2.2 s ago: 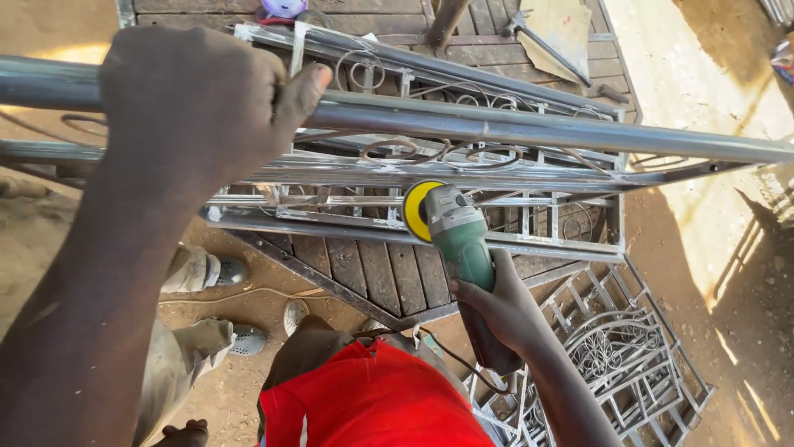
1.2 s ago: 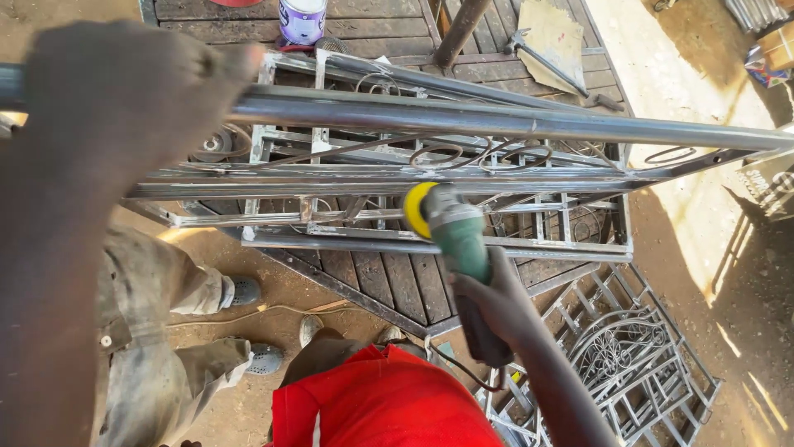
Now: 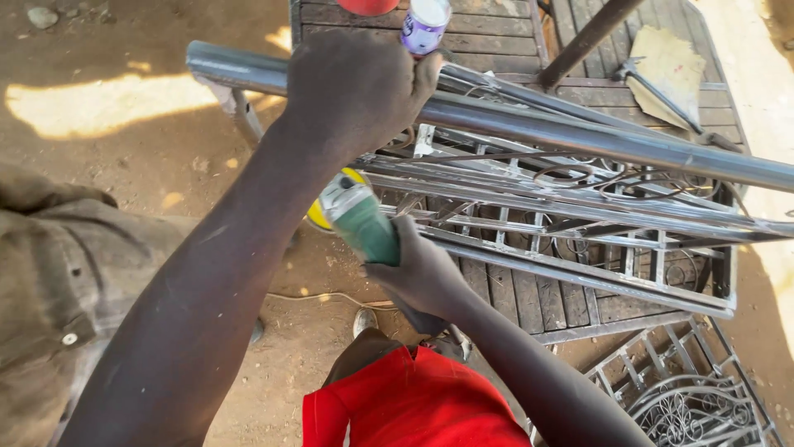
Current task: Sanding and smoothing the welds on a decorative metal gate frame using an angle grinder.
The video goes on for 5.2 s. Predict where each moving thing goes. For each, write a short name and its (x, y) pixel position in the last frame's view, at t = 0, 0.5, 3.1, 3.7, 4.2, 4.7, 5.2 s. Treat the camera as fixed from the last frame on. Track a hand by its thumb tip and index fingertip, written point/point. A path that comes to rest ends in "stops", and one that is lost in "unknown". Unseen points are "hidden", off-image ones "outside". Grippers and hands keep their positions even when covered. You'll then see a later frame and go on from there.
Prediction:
green angle grinder with yellow disc: (370, 233) (491, 259) hidden (525, 281) (533, 270) (519, 268) (510, 259)
decorative metal gate frame with scrolls: (521, 180) (515, 166) (495, 116) (588, 140) (595, 164) (561, 174) (551, 177)
left hand: (437, 54)/(380, 83) (434, 56)/(374, 91) (592, 125)/(588, 96) (594, 151)/(533, 102) (580, 181)/(521, 144) (588, 193)/(531, 153) (593, 196)/(535, 143)
right hand: (365, 272)/(386, 234) (479, 290)/(496, 273) (499, 365)/(507, 360) (513, 298)/(518, 294) (524, 289)/(536, 287) (507, 283)/(521, 281) (496, 271)/(510, 273)

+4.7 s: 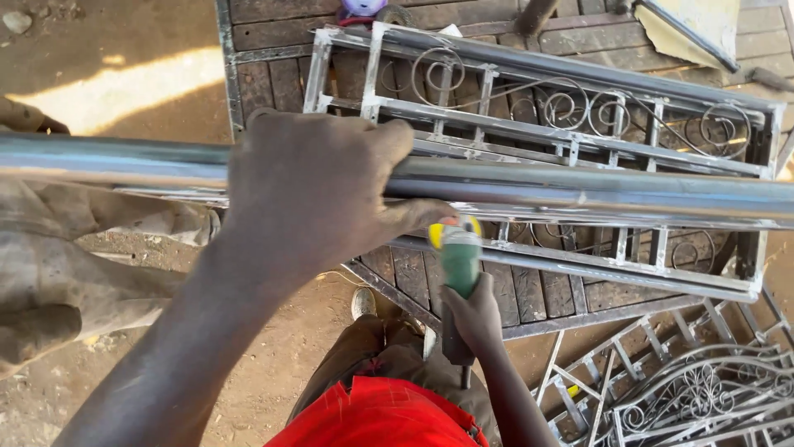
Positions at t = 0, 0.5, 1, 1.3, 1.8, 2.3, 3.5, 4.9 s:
green angle grinder with yellow disc: (459, 273) (447, 263) (445, 285) (531, 325) (588, 299) (590, 281) (632, 286) (722, 329)
decorative metal gate frame with scrolls: (416, 199) (423, 196) (444, 178) (490, 189) (543, 177) (516, 187) (518, 186) (536, 168)
left hand: (455, 222)/(374, 174) (458, 225)/(376, 161) (461, 191)/(372, 139) (452, 186)/(377, 137) (653, 181)/(589, 124) (667, 206)/(601, 144) (668, 195)/(598, 131) (679, 152)/(671, 73)
right hand: (441, 292)/(464, 286) (428, 279)/(450, 277) (432, 312)/(448, 301) (513, 344)/(526, 332) (578, 329)/(592, 310) (583, 314)/(594, 294) (622, 315)/(629, 298) (727, 348)/(692, 319)

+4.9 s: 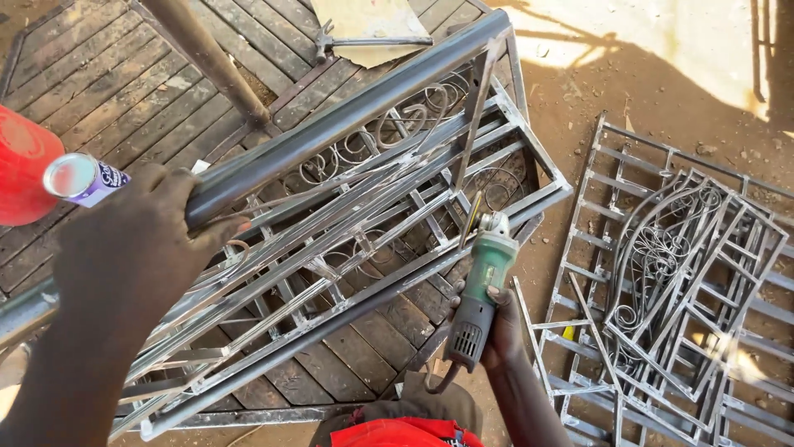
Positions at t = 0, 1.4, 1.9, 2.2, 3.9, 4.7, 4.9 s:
green angle grinder with yellow disc: (485, 276) (513, 387) (471, 347) (461, 325) (527, 317) (526, 327) (525, 320)
decorative metal gate frame with scrolls: (292, 242) (248, 307) (246, 314) stops
left hand: (242, 232)/(188, 186) (211, 215)/(199, 212) (371, 375)/(378, 385) (463, 364)/(479, 390) (570, 367)/(557, 380) (586, 357)/(571, 391) (575, 348)/(566, 381)
right hand: (491, 293)/(467, 280) (514, 395)/(493, 385) (449, 366)/(467, 358) (455, 352)/(471, 334) (529, 344)/(535, 329) (533, 353)/(530, 335) (529, 346)/(541, 328)

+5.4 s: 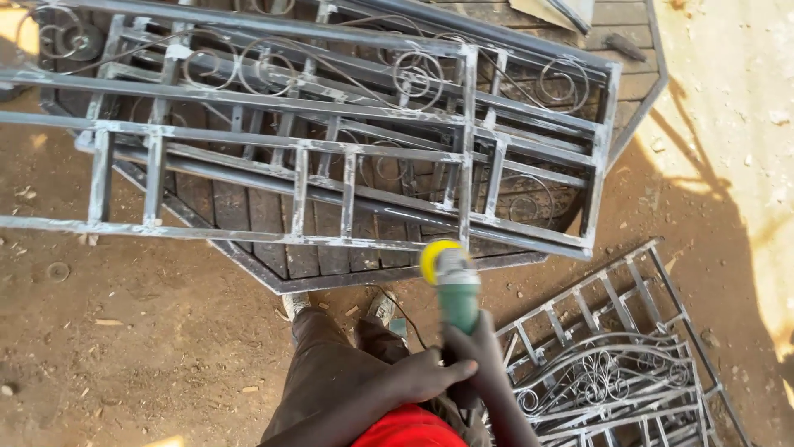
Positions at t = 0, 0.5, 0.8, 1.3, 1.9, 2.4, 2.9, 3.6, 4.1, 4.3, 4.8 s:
green angle grinder with yellow disc: (458, 305) (393, 303) (458, 302) (362, 300) (379, 297) (417, 302) (305, 293) (226, 284) (174, 289) (178, 291) (308, 300)
left hand: (477, 365)/(452, 372) (417, 350)/(397, 355) (464, 372)/(442, 362) (395, 357)/(383, 370) (403, 366)/(397, 373) (420, 376)/(408, 362) (308, 334)/(316, 369) (111, 344)/(159, 345) (164, 336)/(213, 359) (165, 338)/(216, 359) (292, 361)/(311, 364)
right hand: (444, 331)/(460, 322) (383, 335)/(407, 321) (438, 322)/(460, 323) (354, 332)/(378, 313) (367, 325)/(390, 315) (398, 324)/(423, 321) (288, 320)/(321, 312) (198, 306)/(239, 303) (156, 319)/(202, 297) (177, 320)/(217, 298) (290, 322)/(322, 316)

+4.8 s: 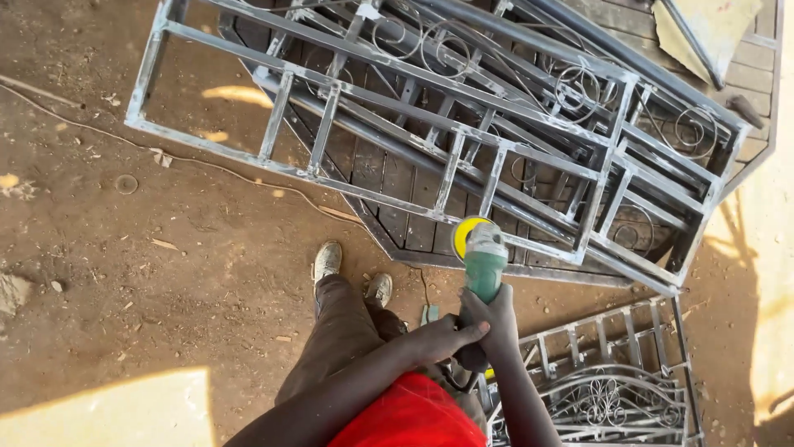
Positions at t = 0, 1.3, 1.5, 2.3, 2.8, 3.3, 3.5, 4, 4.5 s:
green angle grinder with yellow disc: (483, 276) (306, 218) (291, 220) (274, 212) (275, 200) (276, 197) (261, 190) (284, 206) (247, 199)
left hand: (490, 326)/(465, 331) (328, 241)/(321, 269) (307, 249)/(296, 275) (284, 239)/(272, 273) (266, 226)/(256, 258) (229, 258)/(233, 278) (267, 255)/(277, 277) outside (243, 237)/(233, 246)
right hand: (463, 291)/(483, 292) (329, 237)/(345, 251) (300, 228)/(309, 244) (258, 229)/(271, 230) (254, 218)/(274, 224) (257, 216)/(280, 225) (264, 179)/(282, 190) (249, 223)/(282, 229) (225, 225)/(264, 225)

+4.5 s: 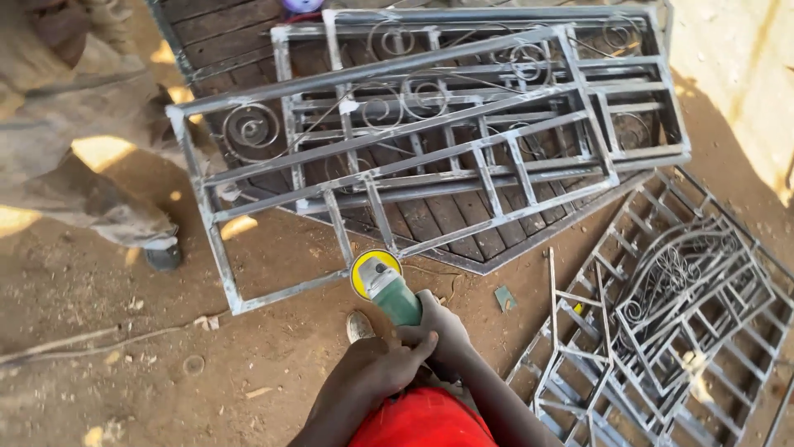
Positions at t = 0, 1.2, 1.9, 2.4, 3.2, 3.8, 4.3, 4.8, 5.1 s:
green angle grinder with yellow disc: (398, 304) (408, 303) (366, 317) (337, 322) (251, 338) (259, 334) (248, 326) (287, 321) (426, 296)
left hand: (435, 332)/(407, 345) (436, 334)/(428, 358) (405, 339)/(399, 363) (375, 337)/(366, 360) (289, 339)/(303, 353) (294, 340)/(301, 355) (284, 334)/(285, 350) (326, 333)/(328, 349) (382, 339)/(393, 358)
right hand: (401, 334)/(417, 314) (404, 330)/(420, 316) (358, 349)/(383, 327) (333, 355)/(355, 330) (253, 373)/(274, 330) (269, 363)/(286, 327) (253, 354)/(277, 319) (295, 351)/(308, 316) (420, 323)/(438, 313)

